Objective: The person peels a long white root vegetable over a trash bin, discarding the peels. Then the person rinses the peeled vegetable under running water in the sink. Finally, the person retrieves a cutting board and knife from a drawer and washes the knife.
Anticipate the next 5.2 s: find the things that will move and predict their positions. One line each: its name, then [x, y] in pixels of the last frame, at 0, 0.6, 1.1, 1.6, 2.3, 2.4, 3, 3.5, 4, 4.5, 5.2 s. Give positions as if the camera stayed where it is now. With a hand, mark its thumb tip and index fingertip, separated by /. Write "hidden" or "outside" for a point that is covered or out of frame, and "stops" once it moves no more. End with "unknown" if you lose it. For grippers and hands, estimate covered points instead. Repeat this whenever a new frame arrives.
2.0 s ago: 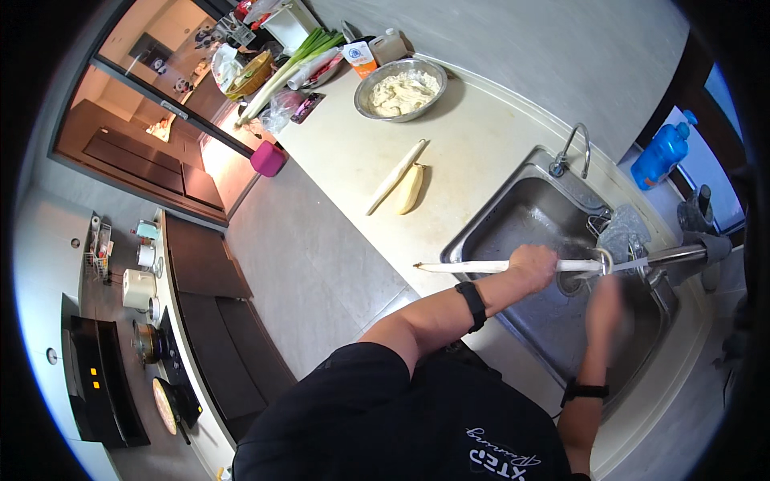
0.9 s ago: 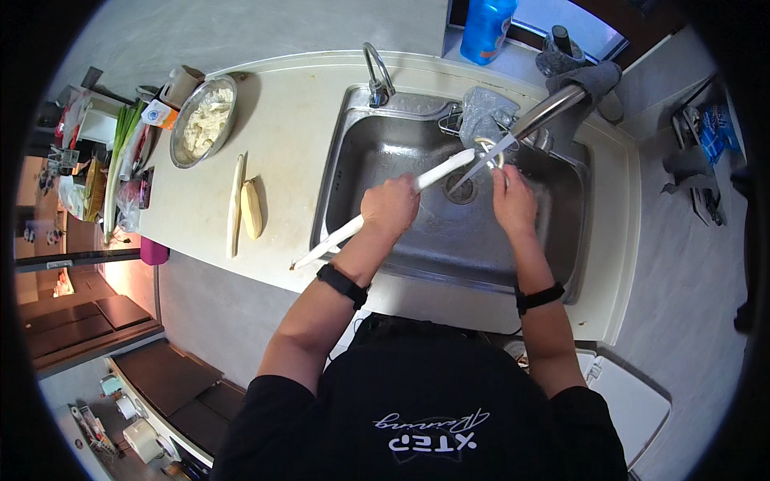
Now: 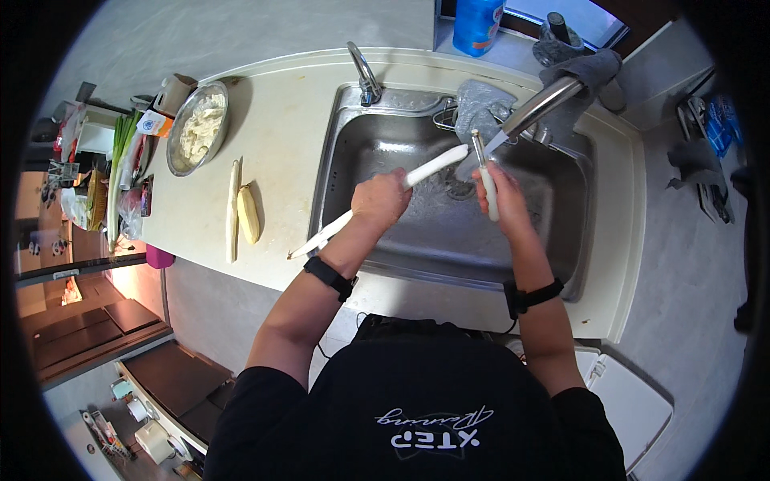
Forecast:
long peeled white yam: [380, 198] [393, 177] [442, 152] [487, 149] [478, 138] [476, 145] [431, 120] [395, 121] [397, 180] [439, 189] [443, 183]
white vegetable peeler: [485, 174] [501, 191] [503, 185] [526, 210] [494, 216] [495, 217] [496, 197] [496, 179] [462, 174] [492, 158] [466, 167]
left hand: [406, 189]/[397, 184] [417, 171]/[404, 168] [444, 99]/[447, 119] [463, 94]/[478, 119] [480, 80]/[479, 104] [465, 65]/[466, 91] [476, 127]/[467, 147] [395, 88]/[401, 116] [385, 179]/[399, 173] [388, 242]/[394, 225] [433, 194]/[442, 186]
right hand: [492, 163]/[474, 176] [509, 180]/[494, 196] [502, 178]/[493, 188] [513, 226]/[514, 230] [491, 226]/[497, 228] [493, 229]/[498, 230] [477, 191]/[484, 188] [486, 168]/[483, 173] [466, 137]/[460, 142] [480, 133]/[477, 139] [475, 185]/[481, 176]

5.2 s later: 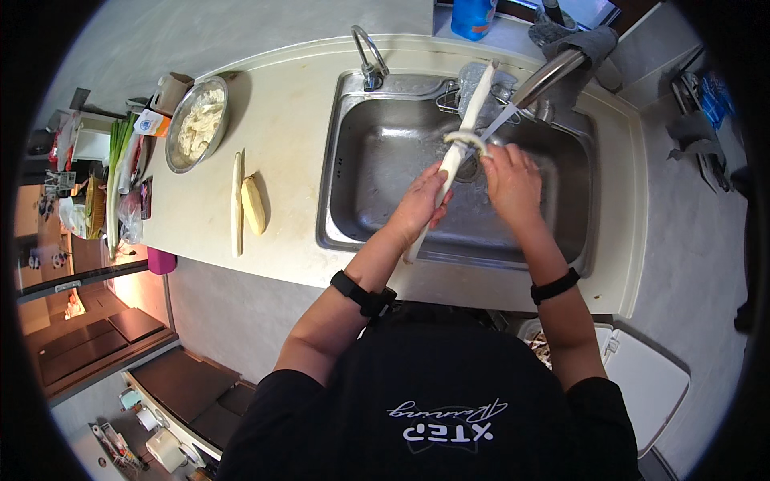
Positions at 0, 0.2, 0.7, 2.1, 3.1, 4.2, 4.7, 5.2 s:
long peeled white yam: [452, 161] [459, 160] [457, 174] [452, 184] [434, 210] [454, 186] [432, 209] [389, 212]
white vegetable peeler: [474, 144] [473, 152] [485, 144] [478, 146] [489, 149] [474, 173] [488, 138] [474, 144]
left hand: [443, 172]/[451, 165] [452, 170]/[459, 161] [450, 171]/[471, 172] [440, 195]/[467, 187] [415, 224]/[442, 222] [447, 192]/[460, 204] [417, 224]/[426, 241] [374, 247]/[378, 260]
right hand: [484, 161]/[490, 153] [487, 163]/[492, 154] [492, 165]/[497, 159] [488, 162]/[489, 157] [484, 125]/[474, 135] [461, 150]/[461, 149] [487, 106]/[480, 112] [467, 130]/[466, 144]

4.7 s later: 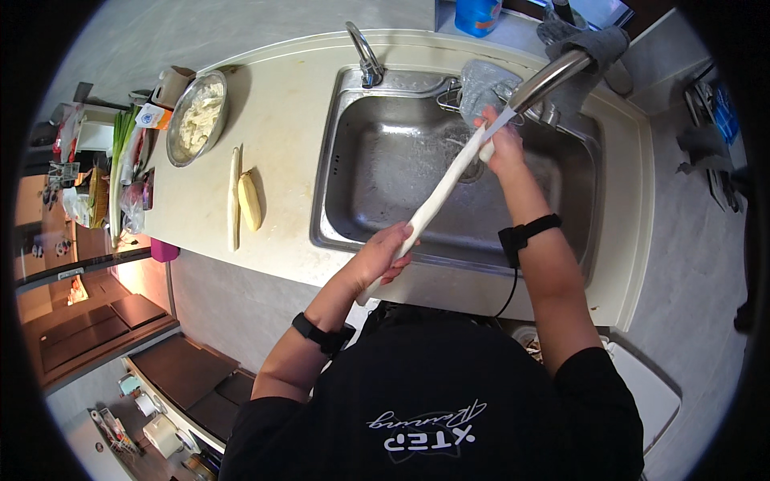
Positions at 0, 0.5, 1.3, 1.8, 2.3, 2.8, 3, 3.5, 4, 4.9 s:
long peeled white yam: [426, 212] [382, 213] [419, 221] [414, 215] [389, 205] [463, 105] [476, 86] [483, 115] [450, 132] [235, 368]
white vegetable peeler: [490, 139] [473, 145] [489, 133] [505, 135] [485, 135] [569, 154] [573, 149] [577, 136] [578, 132] [301, 150]
left hand: [408, 227]/[418, 245] [365, 248]/[369, 261] [393, 247]/[402, 262] [396, 238]/[402, 249] [375, 238]/[383, 245] [473, 148]/[472, 145] [492, 110]/[491, 103] [500, 138]/[498, 144] [467, 164]/[459, 160] [248, 367]/[254, 363]
right hand: [489, 106]/[482, 112] [467, 130]/[466, 144] [473, 123]/[474, 136] [493, 121]/[497, 127] [483, 121]/[476, 126] [570, 134]/[563, 140] [573, 133]/[567, 135] [575, 118]/[570, 122] [563, 124]/[560, 127] [309, 133]/[313, 132]

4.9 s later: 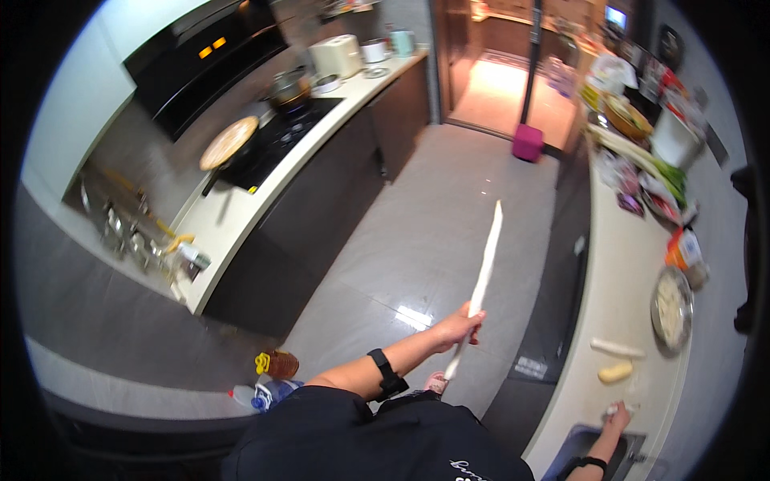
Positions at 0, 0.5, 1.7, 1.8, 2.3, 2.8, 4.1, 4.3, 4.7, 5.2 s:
long peeled white yam: [481, 286] [361, 262] [384, 143] [392, 135] [429, 115] [495, 110] [519, 115] [517, 114] [496, 124] [433, 139]
white vegetable peeler: [621, 410] hidden [646, 371] [646, 371] [646, 371] [646, 371] [646, 371] [646, 371] hidden hidden
left hand: [485, 313]/[481, 315] [375, 280]/[372, 283] [390, 146]/[389, 151] [397, 138]/[396, 142] [434, 113]/[434, 118] [498, 118]/[496, 119] [519, 124]/[517, 125] [517, 123]/[515, 124] [498, 134]/[494, 136] [441, 144]/[438, 148]
right hand: [620, 400]/[619, 403] [637, 367]/[635, 365] [609, 214]/[620, 230] [617, 210]/[628, 227] [636, 215]/[642, 239] [636, 223]/[641, 243] [634, 215]/[640, 238] [635, 209]/[644, 232] [571, 173]/[578, 173] [519, 137]/[520, 133]

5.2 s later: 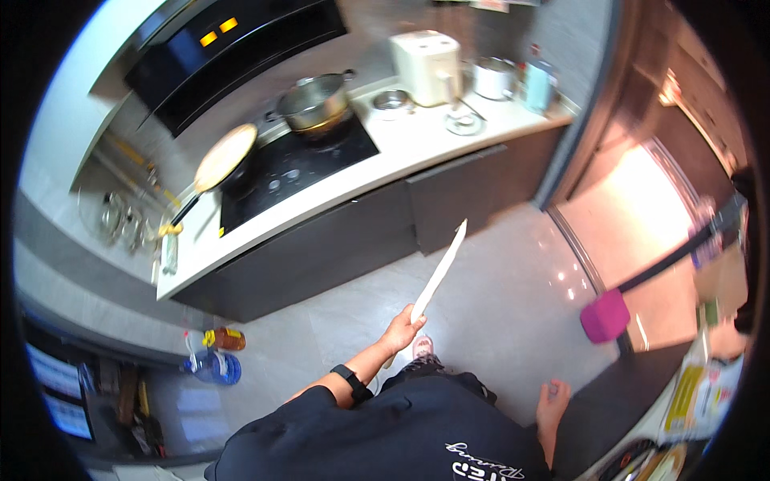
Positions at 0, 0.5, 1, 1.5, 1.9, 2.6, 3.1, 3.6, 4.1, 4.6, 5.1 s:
long peeled white yam: [425, 298] [342, 268] [327, 292] [362, 273] [406, 298] [423, 298] [439, 294] [442, 321] [428, 313] [445, 348] [490, 440]
dark pull-out kitchen drawer: [481, 192] [481, 192] [467, 195] [463, 204] [478, 218] [488, 256] stops
brown wooden cutting board: hidden hidden hidden hidden [443, 197] [443, 197] [453, 217] [461, 191] [476, 172] [479, 165] [473, 379]
left hand: [425, 319]/[420, 317] [347, 293]/[344, 293] [343, 308]/[340, 312] [381, 291]/[378, 298] [433, 314]/[433, 318] [455, 305]/[454, 309] [473, 300]/[472, 303] [473, 319]/[470, 324] [460, 312]/[459, 318] [479, 341]/[478, 347] [511, 419]/[511, 420]
right hand: [545, 388]/[552, 384] [477, 266]/[480, 255] [451, 191]/[451, 171] [451, 200]/[460, 190] [466, 221]/[475, 213] [464, 214]/[473, 213] [452, 222]/[454, 227] [455, 163]/[457, 175] [476, 107]/[456, 139] [507, 77]/[449, 117] [449, 266]/[412, 370]

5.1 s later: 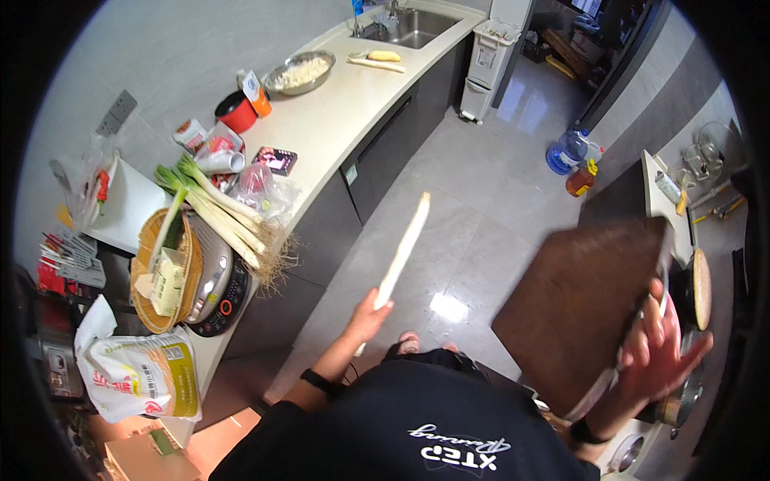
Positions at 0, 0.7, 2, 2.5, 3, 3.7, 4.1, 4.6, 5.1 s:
long peeled white yam: [395, 271] [305, 150] [317, 105] [353, 83] [353, 90] [349, 94] [351, 111] [334, 110] hidden
brown wooden cutting board: [584, 313] [360, 67] [368, 96] [358, 129] [350, 134] [345, 109] stops
left hand: [391, 303]/[385, 301] [339, 218]/[334, 217] [346, 170]/[340, 175] [380, 139]/[376, 147] [356, 127]/[349, 129] [354, 137]/[329, 131] [364, 236]/[336, 243] [331, 340]/[308, 360] [262, 416]/[245, 429]
right hand: [712, 334]/[656, 279] outside/[412, 34] [400, 41]/[395, 48] [382, 78]/[384, 82] [372, 84]/[373, 82] [368, 103]/[361, 96] [354, 127]/[348, 118] [311, 266]/[293, 264] [253, 372]/[243, 374]

